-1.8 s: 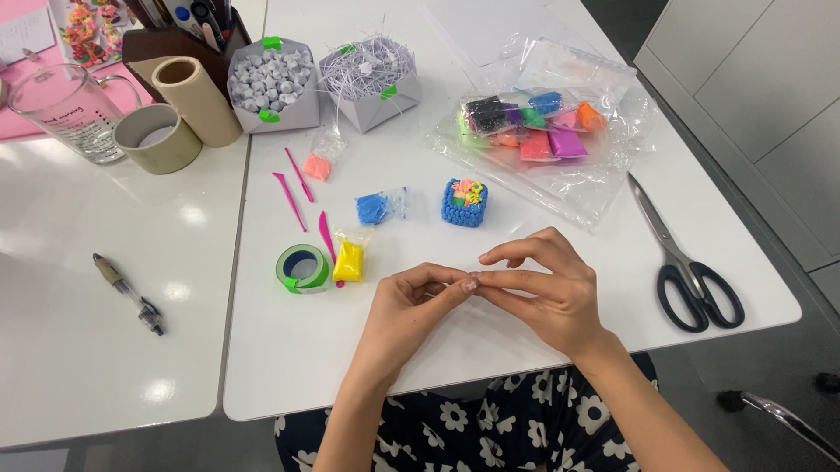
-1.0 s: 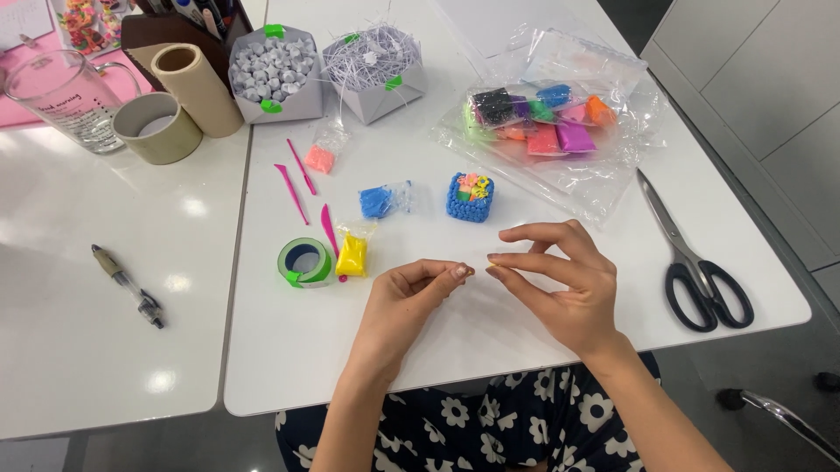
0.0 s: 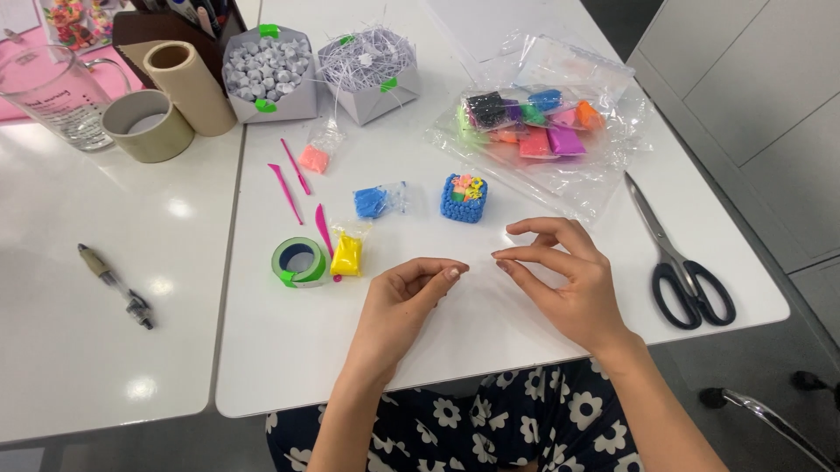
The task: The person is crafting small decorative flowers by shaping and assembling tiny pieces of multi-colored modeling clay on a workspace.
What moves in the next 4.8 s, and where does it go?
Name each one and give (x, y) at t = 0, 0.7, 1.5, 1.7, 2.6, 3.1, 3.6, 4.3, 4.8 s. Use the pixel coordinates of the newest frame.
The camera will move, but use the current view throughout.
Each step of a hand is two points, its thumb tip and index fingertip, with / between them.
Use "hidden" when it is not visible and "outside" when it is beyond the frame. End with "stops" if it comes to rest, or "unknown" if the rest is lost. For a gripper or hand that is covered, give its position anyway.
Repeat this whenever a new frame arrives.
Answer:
small bag of yellow clay: (346, 254) (346, 254) (346, 254) (346, 254) (346, 254) (346, 254) (360, 242) (352, 245) (338, 244)
pink plastic clay knife: (325, 233) (325, 233) (325, 233) (325, 233) (325, 233) (325, 233) (322, 210) (333, 210) (330, 216)
left hand: (466, 268)/(466, 268) (445, 265)/(458, 270) (448, 272)/(462, 268) (447, 271)/(461, 268) (435, 265)/(451, 261) (378, 236)/(342, 214) (375, 234)/(337, 208) (354, 235)/(327, 210) (352, 240)/(313, 211)
right hand: (506, 261)/(503, 257) (517, 283)/(502, 269) (555, 285)/(508, 260) (552, 280)/(508, 251) (478, 267)/(475, 260) (469, 286)/(466, 269) (481, 292)/(474, 277) (474, 310)/(464, 279) (477, 310)/(463, 276)

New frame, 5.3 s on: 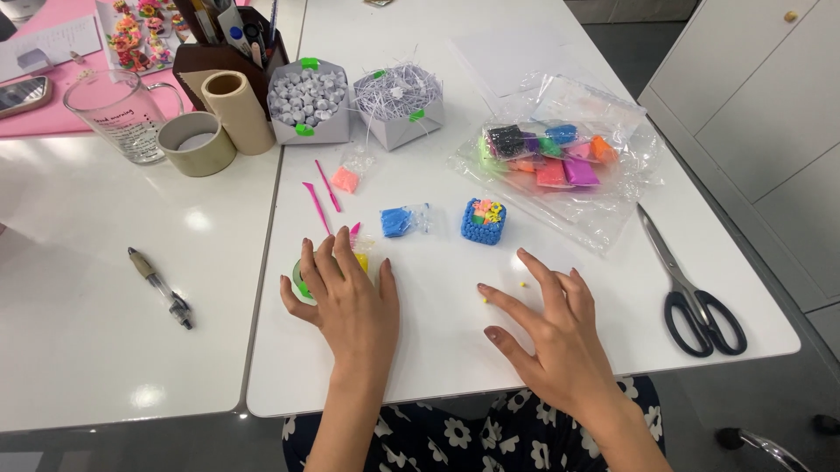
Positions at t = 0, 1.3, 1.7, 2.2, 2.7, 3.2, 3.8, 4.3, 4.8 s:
small bag of pink clay: (346, 178) (346, 178) (346, 178) (346, 178) (346, 178) (346, 178) (346, 178) (346, 178) (361, 153)
small bag of blue clay: (400, 220) (400, 220) (400, 220) (400, 220) (421, 220) (413, 225) (414, 242) (408, 269) (408, 269)
left hand: (376, 265)/(347, 235) (426, 282)/(436, 263) (423, 285)/(440, 261) (447, 280)/(440, 227) (426, 242)/(425, 200) (434, 244)/(420, 204) (441, 260)/(432, 227) (375, 173)/(330, 147) (387, 167)/(345, 162)
right hand: (493, 330)/(482, 292) (536, 300)/(528, 281) (539, 302)/(536, 278) stops

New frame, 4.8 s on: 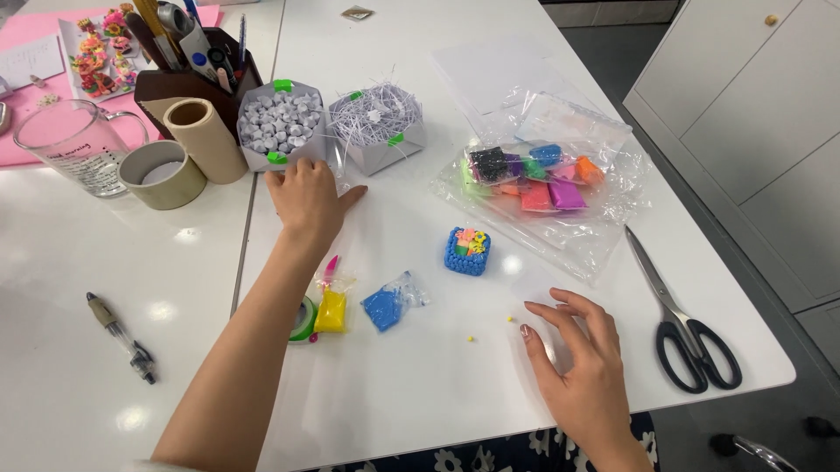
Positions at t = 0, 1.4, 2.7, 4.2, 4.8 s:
small bag of pink clay: (337, 177) (516, 468) (483, 445) (370, 348) (387, 372)
small pink clay piece: hidden hidden hidden (518, 384) (523, 360)
left hand: (367, 189)/(323, 185) outside/(532, 394) (473, 436)/(472, 394) (373, 336)/(366, 314) (396, 364)/(387, 338)
right hand: (528, 336)/(525, 309) (516, 447)/(507, 450) (494, 447)/(478, 424) (585, 357)/(507, 378) (529, 364)/(517, 351)

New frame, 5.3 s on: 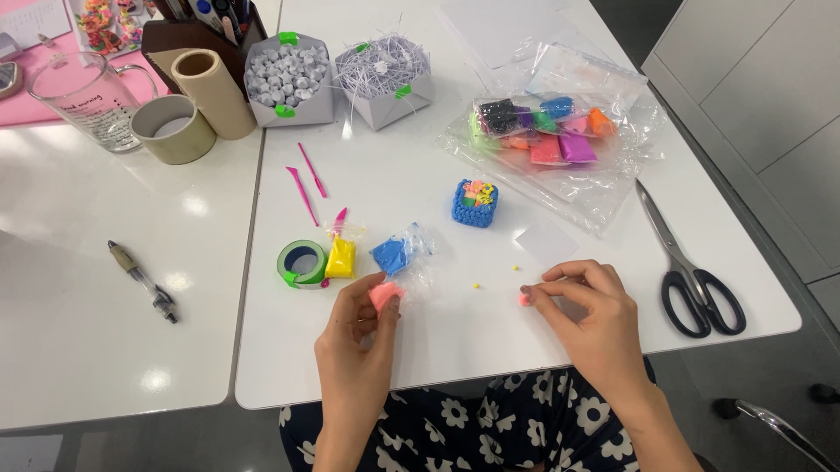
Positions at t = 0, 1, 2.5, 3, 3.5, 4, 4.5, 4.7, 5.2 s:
small bag of pink clay: (387, 294) (386, 297) (309, 284) (308, 281) (313, 283) (317, 284) (314, 284) (315, 284) (381, 313)
tiny yellow clay ball: (478, 286) hidden hidden hidden hidden hidden (447, 328) stops
left hand: (394, 302)/(386, 281) (393, 305)/(384, 282) (310, 290)/(300, 271) (310, 288)/(302, 266) (316, 291)/(306, 266) (329, 294)/(310, 267) (324, 295)/(286, 262) (326, 295)/(307, 266) (406, 332)/(384, 291)
right hand: (526, 296)/(524, 297) (475, 291)/(474, 289) (438, 342)/(441, 324) (443, 378)/(438, 332) (440, 366)/(434, 317) (457, 352)/(444, 319) (451, 374)/(439, 332) (461, 384)/(446, 342) (508, 347)/(492, 329)

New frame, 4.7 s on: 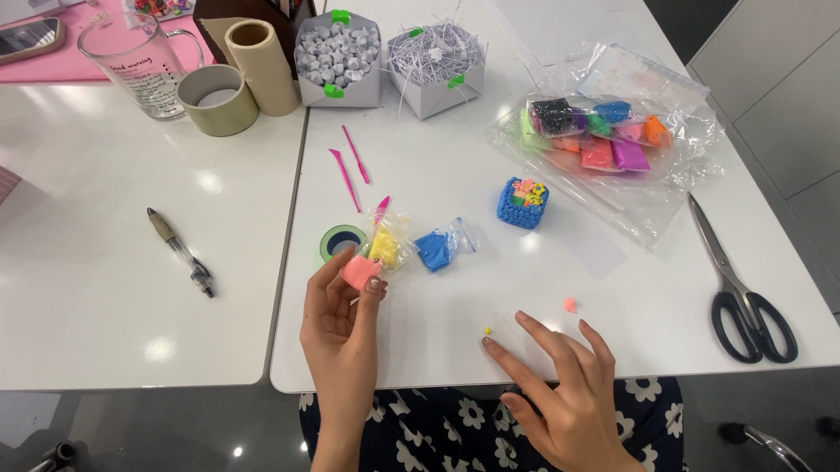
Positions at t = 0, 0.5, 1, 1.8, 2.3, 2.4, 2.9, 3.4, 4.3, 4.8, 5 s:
small bag of pink clay: (364, 270) (429, 305) (503, 363) (529, 372) (536, 376) (538, 375) (533, 398) (538, 431) (417, 182) (411, 177) (411, 177)
small pink clay piece: hidden hidden hidden hidden hidden hidden hidden hidden (588, 311) (550, 350) (556, 357)
left hand: (376, 282)/(356, 250) (457, 328)/(435, 283) (526, 386)/(522, 338) (519, 365)/(523, 348) (540, 368)/(534, 358) (537, 368)/(531, 357) (537, 400)/(534, 371) (560, 454)/(540, 439) (445, 214)/(436, 173) (555, 349)/(569, 328) (557, 369)/(565, 341)
right hand: (505, 386)/(491, 342) (560, 353)/(543, 333) (558, 372)/(528, 358) (554, 382)/(535, 351) (551, 376)/(536, 354) (550, 375)/(539, 357) (544, 393)/(536, 394) (552, 432)/(560, 444) (720, 317)/(580, 310) (691, 345)/(544, 338) (702, 354)/(544, 335)

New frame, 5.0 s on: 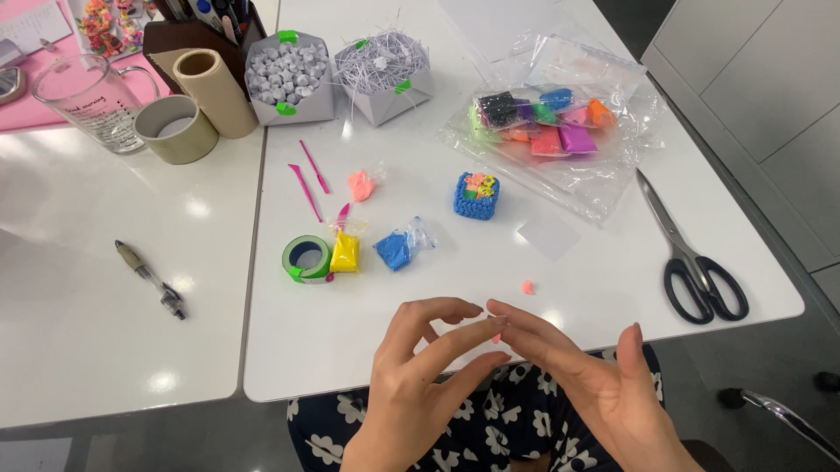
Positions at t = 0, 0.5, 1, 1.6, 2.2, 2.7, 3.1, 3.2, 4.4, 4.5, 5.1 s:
small pink clay piece: (496, 338) (495, 339) (506, 359) (504, 360) (514, 349) (504, 334) (433, 277) (423, 281) (411, 291) (415, 299) (407, 307)
left hand: (499, 349)/(499, 321) (491, 345)/(492, 332) (497, 346)/(508, 345) (500, 345)/(514, 351) (493, 339)/(512, 346) (478, 335)/(493, 338) (358, 307)/(351, 301) (352, 300)/(348, 293) stops
right hand: (622, 319)/(490, 319) (596, 333)/(497, 327) (507, 371)/(508, 337) (511, 359)/(507, 342) (530, 341)/(528, 335) (513, 329)/(506, 312) (437, 281)/(438, 278) (429, 282)/(431, 281) (409, 326)/(412, 285) (414, 333)/(420, 295) (403, 340)/(410, 308)

